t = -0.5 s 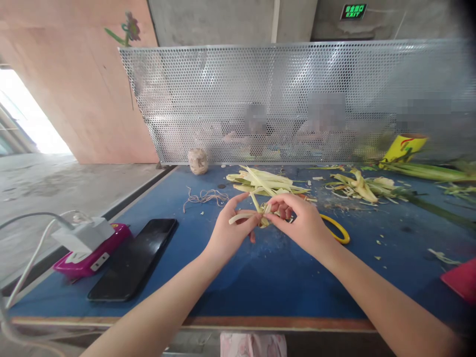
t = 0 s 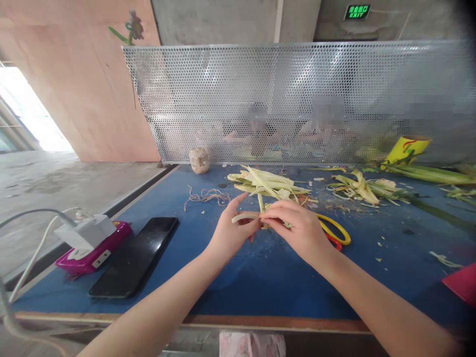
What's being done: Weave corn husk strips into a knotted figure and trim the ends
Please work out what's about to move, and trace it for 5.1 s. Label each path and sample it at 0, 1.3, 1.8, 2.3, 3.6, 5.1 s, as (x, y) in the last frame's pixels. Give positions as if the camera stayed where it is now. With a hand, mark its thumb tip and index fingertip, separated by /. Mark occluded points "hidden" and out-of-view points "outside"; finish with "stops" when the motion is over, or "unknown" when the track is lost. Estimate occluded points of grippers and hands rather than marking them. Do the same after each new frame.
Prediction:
knotted corn husk figure: (263, 217) (262, 235) (268, 230) (272, 225) (264, 216) (273, 226)
left hand: (266, 220)/(248, 194) (284, 235)/(272, 207) (284, 235)/(280, 211) (277, 228)/(269, 206) (262, 211)/(265, 202) (281, 230)/(261, 193)
right hand: (268, 219)/(261, 220) (268, 234)/(260, 237) (279, 225)/(267, 235) (281, 228)/(267, 232) (275, 235)/(264, 232) (268, 217)/(276, 222)

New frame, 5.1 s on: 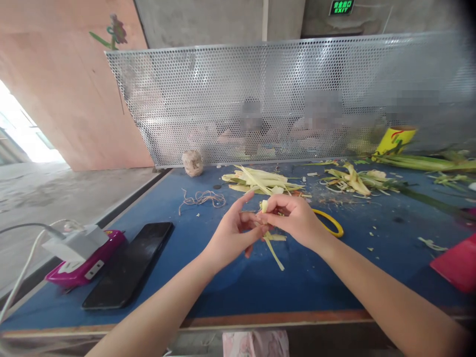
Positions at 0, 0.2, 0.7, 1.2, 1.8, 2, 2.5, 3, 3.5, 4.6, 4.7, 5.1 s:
knotted corn husk figure: (265, 225) (269, 224) (260, 223) (262, 224) (258, 214) (258, 215) (260, 215) (259, 213) (258, 212) (252, 211) stops
left hand: (272, 228)/(253, 192) (277, 236)/(262, 197) (268, 221)/(250, 193) (266, 227)/(253, 191) (257, 219)/(222, 181) (256, 219)/(213, 184) (264, 227)/(224, 195) (251, 208)/(216, 184) (246, 202)/(210, 179) (258, 213)/(209, 189) (256, 212)/(211, 190) (253, 209)/(210, 185)
right hand: (259, 216)/(268, 221) (262, 210)/(271, 214) (262, 217)/(274, 229) (270, 205)/(282, 223) (256, 222)/(250, 217) (256, 222)/(254, 223) (260, 214)/(263, 220) (258, 212)/(260, 225) (259, 213)/(258, 227) (260, 217)/(255, 218) (259, 218)/(256, 221) (263, 220)/(259, 227)

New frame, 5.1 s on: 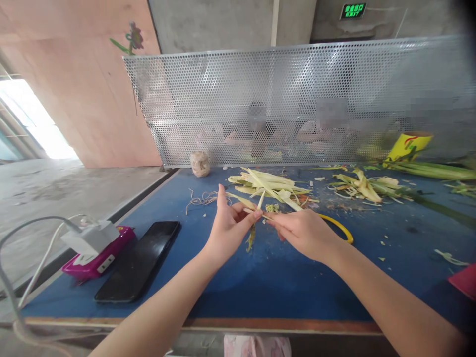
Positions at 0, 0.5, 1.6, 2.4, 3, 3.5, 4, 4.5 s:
knotted corn husk figure: (257, 213) (266, 214) (270, 209) (269, 214) (270, 215) (270, 216) (265, 214) (264, 217)
left hand: (261, 211)/(219, 186) (264, 212)/(231, 182) (262, 213)/(222, 175) (267, 220)/(238, 184) (269, 221)/(240, 185) (264, 214)/(238, 181) (259, 208)/(241, 183) (267, 221)/(248, 181)
right hand: (271, 223)/(267, 229) (265, 219)/(256, 216) (272, 205)/(273, 220) (265, 218)/(261, 215) (268, 212)/(265, 218) (265, 221)/(266, 221) (271, 209)/(262, 221) (269, 213)/(257, 227)

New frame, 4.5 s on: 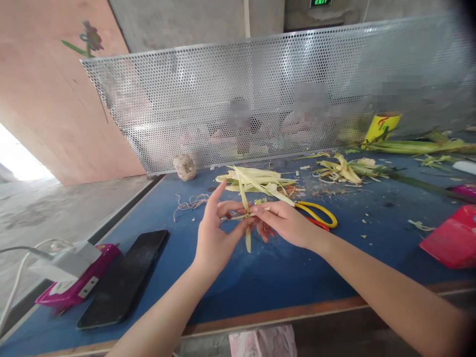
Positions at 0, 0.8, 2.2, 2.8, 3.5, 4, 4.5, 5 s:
knotted corn husk figure: (248, 215) (245, 213) (255, 226) (242, 217) (246, 218) (247, 213) (247, 219) (244, 216)
left hand: (251, 219)/(227, 182) (247, 217)/(218, 183) (262, 230)/(233, 185) (250, 214)/(225, 187) (243, 209)/(220, 189) (249, 214)/(228, 187) (249, 215)/(223, 184) (238, 204)/(219, 192)
right hand: (252, 211)/(243, 227) (254, 214)/(240, 195) (254, 204)/(255, 217) (248, 219)/(243, 215) (258, 205)/(246, 204) (246, 225)/(240, 208) (249, 229)/(241, 205) (248, 227)/(240, 210)

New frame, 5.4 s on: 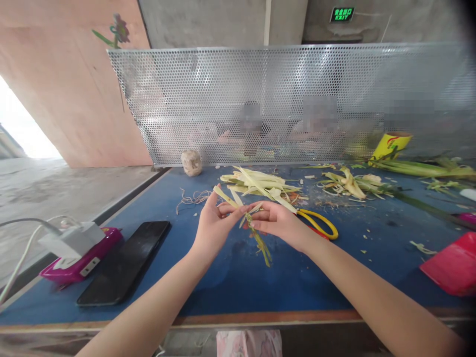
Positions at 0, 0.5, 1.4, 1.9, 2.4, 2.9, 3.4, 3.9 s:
knotted corn husk figure: (248, 217) (245, 212) (242, 209) (238, 207) (240, 202) (243, 215) (249, 213) (262, 207)
left hand: (248, 207)/(227, 184) (247, 207)/(218, 184) (235, 197)/(221, 184) (232, 195)/(218, 181) (232, 195)/(219, 183) (241, 200)/(232, 183) (238, 197)/(227, 182) (259, 218)/(245, 193)
right hand: (249, 225)/(245, 212) (251, 222)/(248, 216) (253, 220)/(249, 229) (252, 219)/(243, 227) (258, 212)/(257, 224) (253, 230)/(246, 220) (251, 232)/(247, 230) (258, 215)/(254, 214)

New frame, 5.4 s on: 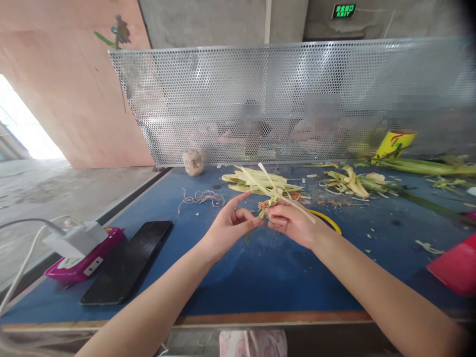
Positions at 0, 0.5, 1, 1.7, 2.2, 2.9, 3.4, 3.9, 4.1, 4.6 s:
knotted corn husk figure: (265, 206) (259, 211) (262, 211) (261, 212) (259, 213) (255, 217) (260, 212) (256, 212) (255, 211) (246, 205)
scissors with red and yellow handles: (314, 213) (314, 213) (314, 213) (314, 213) (314, 213) (314, 213) (303, 219) (302, 191) (296, 204) (289, 240)
left hand: (264, 221)/(252, 193) (251, 217)/(240, 175) (252, 219)/(254, 186) (251, 221)/(243, 183) (256, 215)/(236, 187) (246, 219)/(238, 184) (243, 218)/(238, 183) (241, 215)/(232, 182) (241, 216)/(227, 181) (234, 214)/(215, 177)
right hand: (265, 212)/(261, 209) (259, 216)/(262, 222) (258, 218)/(264, 224) (258, 211)/(266, 221) (257, 217)/(262, 224) (263, 213)/(265, 224) (304, 225)/(303, 221) (292, 191)/(298, 199) (302, 193)/(293, 222) (289, 220)/(302, 257)

